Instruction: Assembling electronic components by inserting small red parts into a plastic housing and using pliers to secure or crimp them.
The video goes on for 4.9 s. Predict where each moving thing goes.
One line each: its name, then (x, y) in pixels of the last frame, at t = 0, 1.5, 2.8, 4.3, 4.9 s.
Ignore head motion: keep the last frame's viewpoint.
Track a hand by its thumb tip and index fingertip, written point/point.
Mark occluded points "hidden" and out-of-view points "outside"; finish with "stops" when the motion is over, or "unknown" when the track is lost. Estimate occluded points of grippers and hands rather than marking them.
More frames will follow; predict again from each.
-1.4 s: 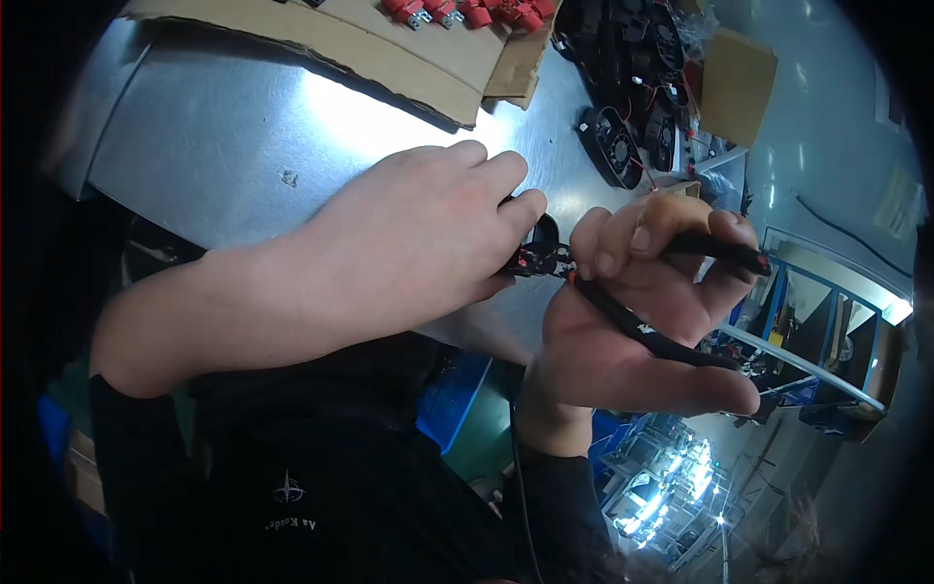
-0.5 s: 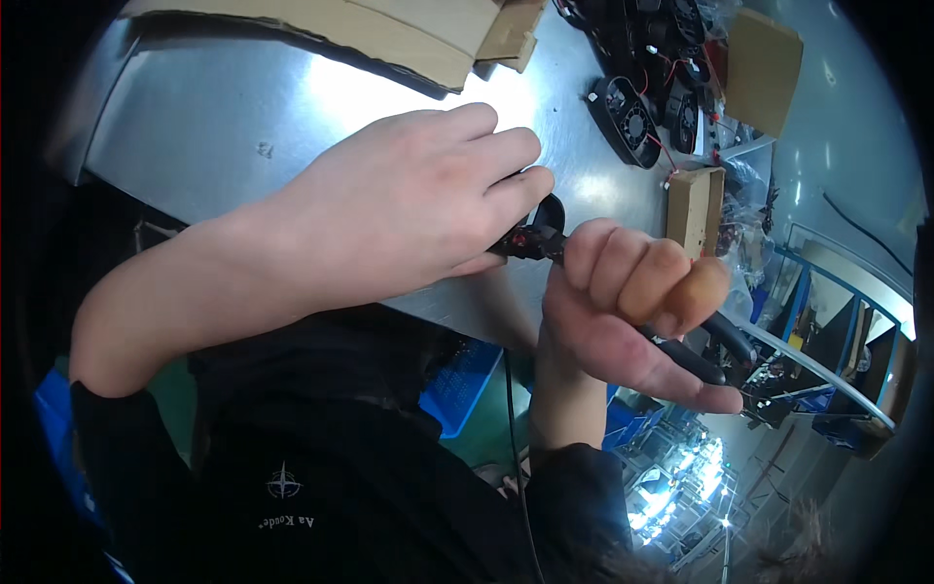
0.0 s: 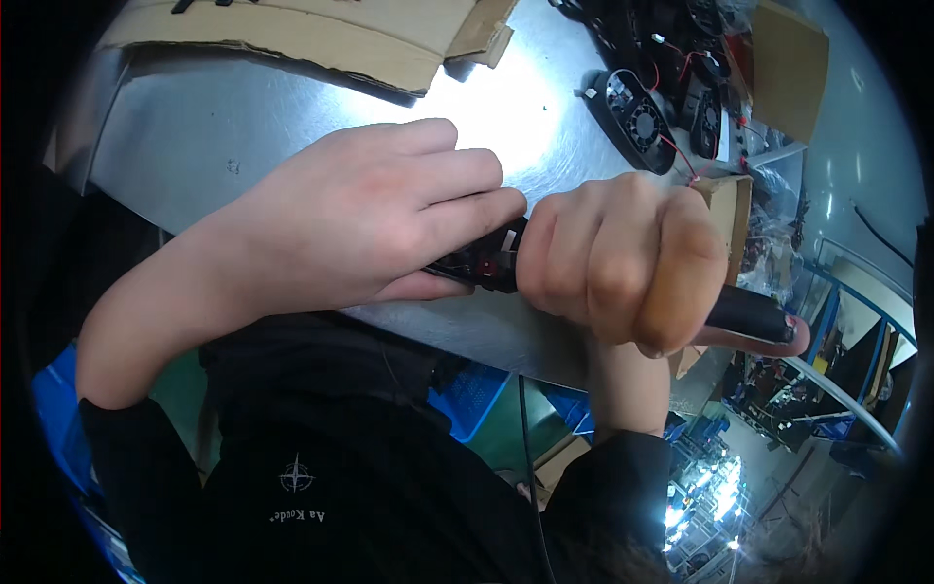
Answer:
black-handled cutting pliers: (613, 289) (610, 322) (591, 324) (633, 343) (605, 328)
black oval fan housing: (470, 255) (485, 227) (497, 229) (502, 237) (503, 242)
left hand: (444, 273)/(502, 205) (444, 249)/(509, 177) (443, 255)/(513, 181) (458, 262)/(529, 188) (454, 272)/(525, 196)
right hand: (800, 335)/(660, 334) (698, 492)/(674, 318) (640, 545)/(653, 354) (687, 546)/(744, 360) (708, 522)/(690, 308)

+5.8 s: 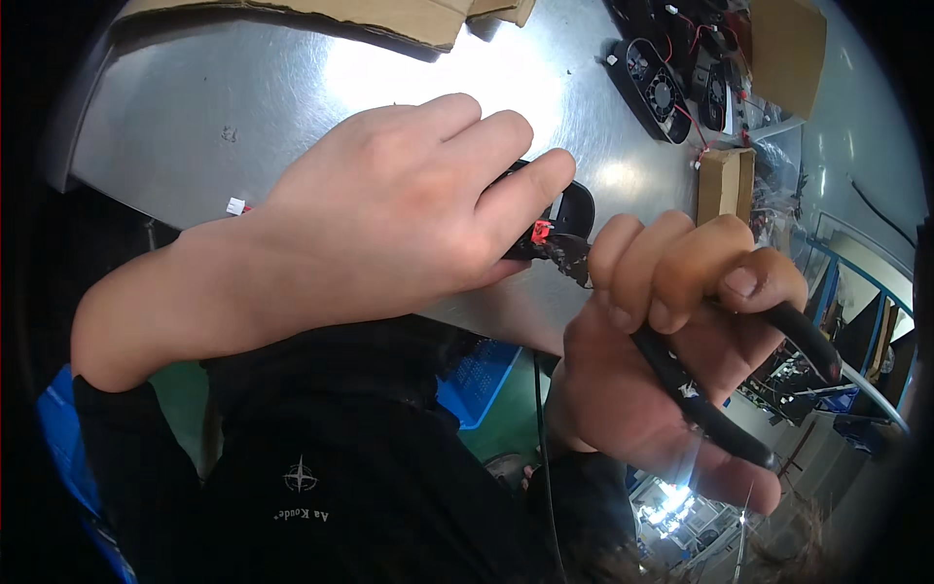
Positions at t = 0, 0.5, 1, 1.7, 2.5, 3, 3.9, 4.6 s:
black-handled cutting pliers: (657, 310) (663, 310) (671, 314) (691, 310) (703, 295) (696, 181) (632, 170) (632, 170)
black oval fan housing: (533, 216) (538, 220) (536, 214) (524, 211) (509, 207) hidden hidden hidden
black oval fan housing: hidden hidden hidden hidden hidden hidden (256, 121) (227, 196)
left hand: (476, 247)/(558, 167) (480, 246)/(557, 163) (467, 243)/(555, 162) (481, 251)/(505, 203) (489, 232)/(554, 148) unknown
right hand: (759, 539)/(754, 287) (760, 529)/(774, 280) (767, 519)/(730, 282) (852, 328)/(720, 227) (755, 453)/(767, 251) (772, 216)/(712, 126) outside outside

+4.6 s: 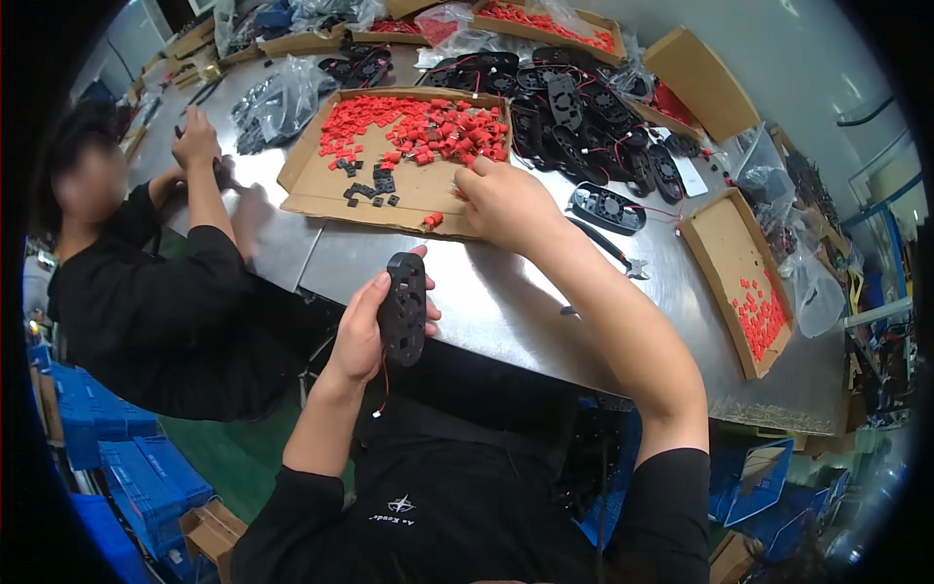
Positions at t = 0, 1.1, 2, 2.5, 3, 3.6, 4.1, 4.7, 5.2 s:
black oval fan housing: (404, 308) (508, 292) (514, 302) (516, 286) (517, 292) (514, 310) (527, 311) (539, 305) (516, 308)
red plug with metal prongs: hidden (551, 291) (553, 296) (543, 294) (532, 294) (519, 307) stops
left hand: (381, 270)/(417, 252) (510, 288)/(514, 257) (510, 289)/(515, 253) (526, 297)/(515, 257) (528, 314)/(520, 279) (516, 334)/(526, 285) (528, 337)/(529, 289) (534, 332)/(537, 287) (524, 333)/(535, 282)
right hand: (463, 206)/(464, 193) (535, 304)/(544, 297) (537, 306)/(546, 303) (528, 305)/(531, 300) (539, 309)/(557, 257) (556, 332)/(565, 288) (425, 157)/(415, 147) (405, 160)/(404, 151) (587, 285)/(585, 270)

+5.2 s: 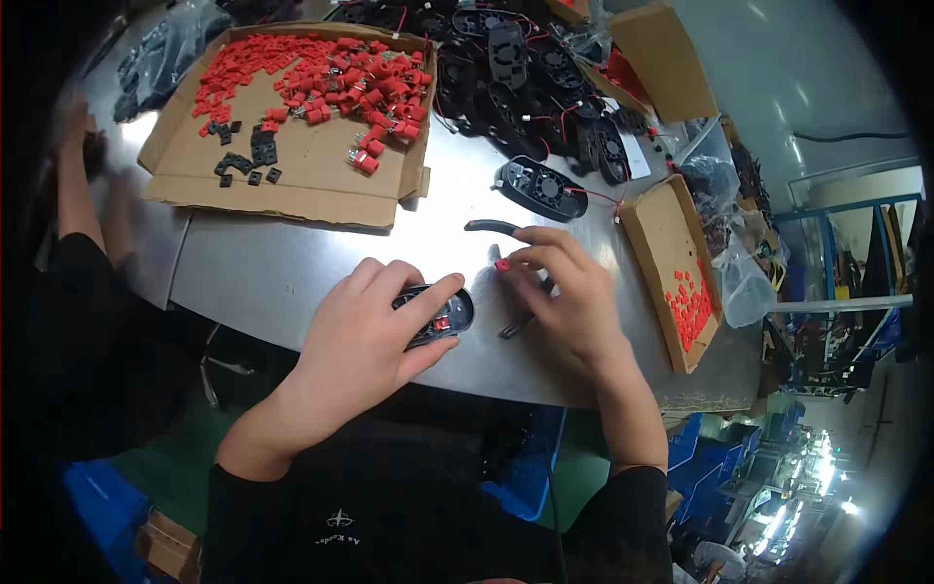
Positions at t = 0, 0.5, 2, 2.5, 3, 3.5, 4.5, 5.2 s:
black-handled cutting pliers: (518, 270) (518, 270) (518, 270) (518, 270) (518, 270) (518, 270) (442, 338) (432, 332)
black oval fan housing: (432, 314) (436, 313) (439, 312) (439, 314) (439, 311) (438, 318) (466, 314) (472, 315)
small red plastic clip: (502, 264) (498, 267) (462, 331) (462, 333) (456, 331) (449, 328) hidden hidden
right hand: (517, 278)/(516, 261) (508, 283)/(508, 267) (482, 341)/(471, 326) (483, 344)/(472, 327) (482, 347)/(466, 330) (509, 370)/(484, 300) (569, 503)/(521, 269) (479, 511)/(517, 276)

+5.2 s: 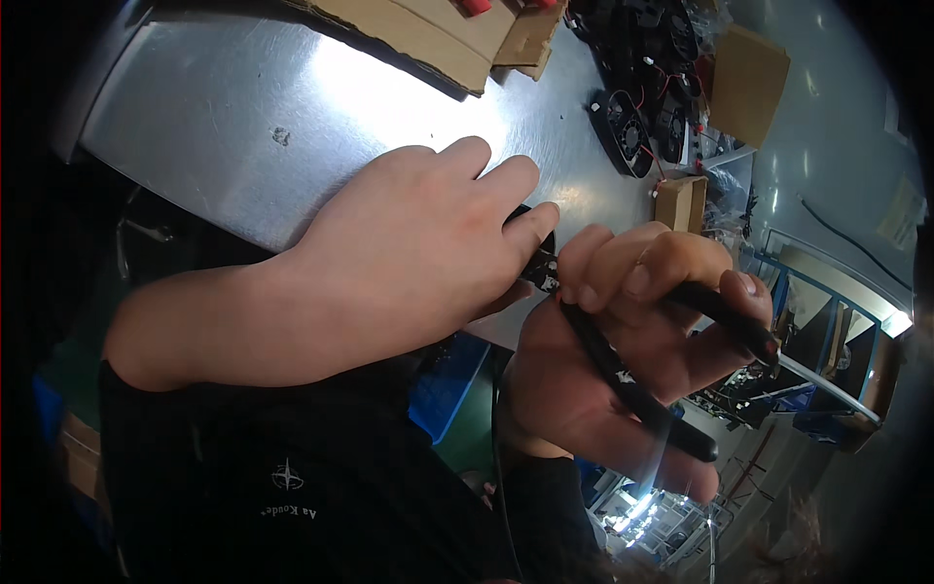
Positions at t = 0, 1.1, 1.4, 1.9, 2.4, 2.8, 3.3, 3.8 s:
black-handled cutting pliers: (635, 318) (639, 290) (600, 306) (626, 320) (661, 289) (669, 282) (684, 273) (646, 339)
black oval fan housing: (525, 248) (526, 242) (513, 223) (528, 259) (509, 243) (511, 250) (506, 254) (522, 259)
left hand: (490, 272)/(537, 215) (491, 270)/(515, 224) (491, 273)/(506, 240) (495, 255)/(496, 219) (486, 269)/(490, 203) (476, 273)/(496, 204) (482, 291)/(493, 219) (475, 290)/(508, 221)
right hand: (639, 549)/(714, 271) (762, 497)/(779, 216) (608, 496)/(621, 227) (665, 542)/(629, 241) (791, 352)/(678, 280) (790, 294)/(684, 333) (805, 381)/(749, 256) (705, 495)/(666, 335)

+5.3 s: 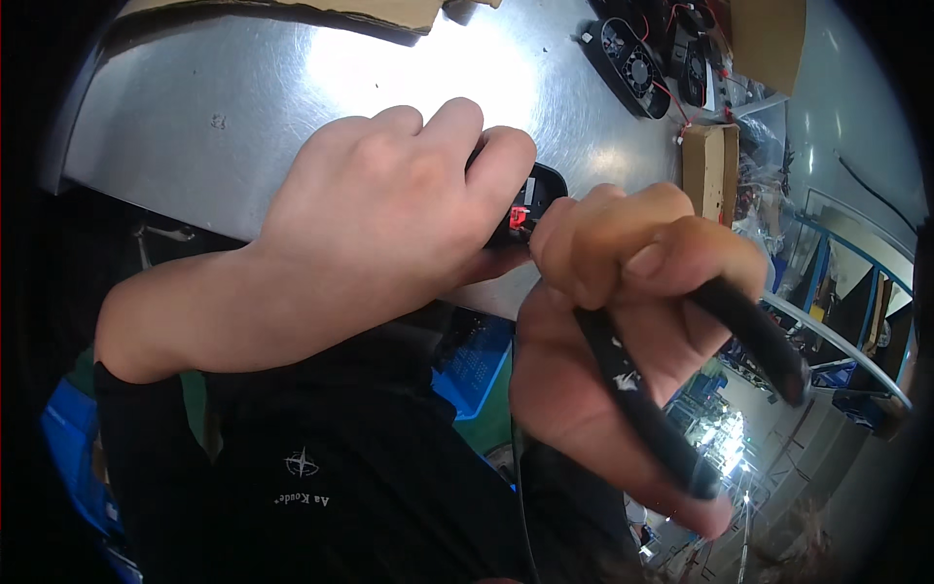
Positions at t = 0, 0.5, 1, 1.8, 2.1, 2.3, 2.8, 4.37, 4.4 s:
black-handled cutting pliers: (642, 314) (663, 331) (699, 260) (711, 339) (664, 285) (707, 319) (686, 291) (659, 338) (656, 318)
black oval fan housing: (514, 204) (531, 192) (479, 219) (485, 221) (468, 220) (453, 207) hidden (496, 234) (490, 242)
small red plastic clip: (518, 218) (523, 203) (518, 219) (508, 246) (496, 249) hidden hidden (507, 237) (507, 237)
left hand: (468, 238)/(483, 163) (466, 223)/(484, 157) (504, 229)/(498, 148) (498, 269)/(499, 177) (479, 268)/(485, 181) (471, 261)/(483, 172) (491, 275)/(503, 178) (460, 270)/(483, 189) (463, 274)/(481, 193)
right hand: (692, 556)/(684, 259) (737, 459)/(638, 317) (757, 273)/(548, 257) (766, 444)/(726, 342) (765, 374)/(682, 275) (810, 420)/(600, 247) (727, 385)/(518, 310) (728, 510)/(685, 272) (757, 460)/(688, 240)

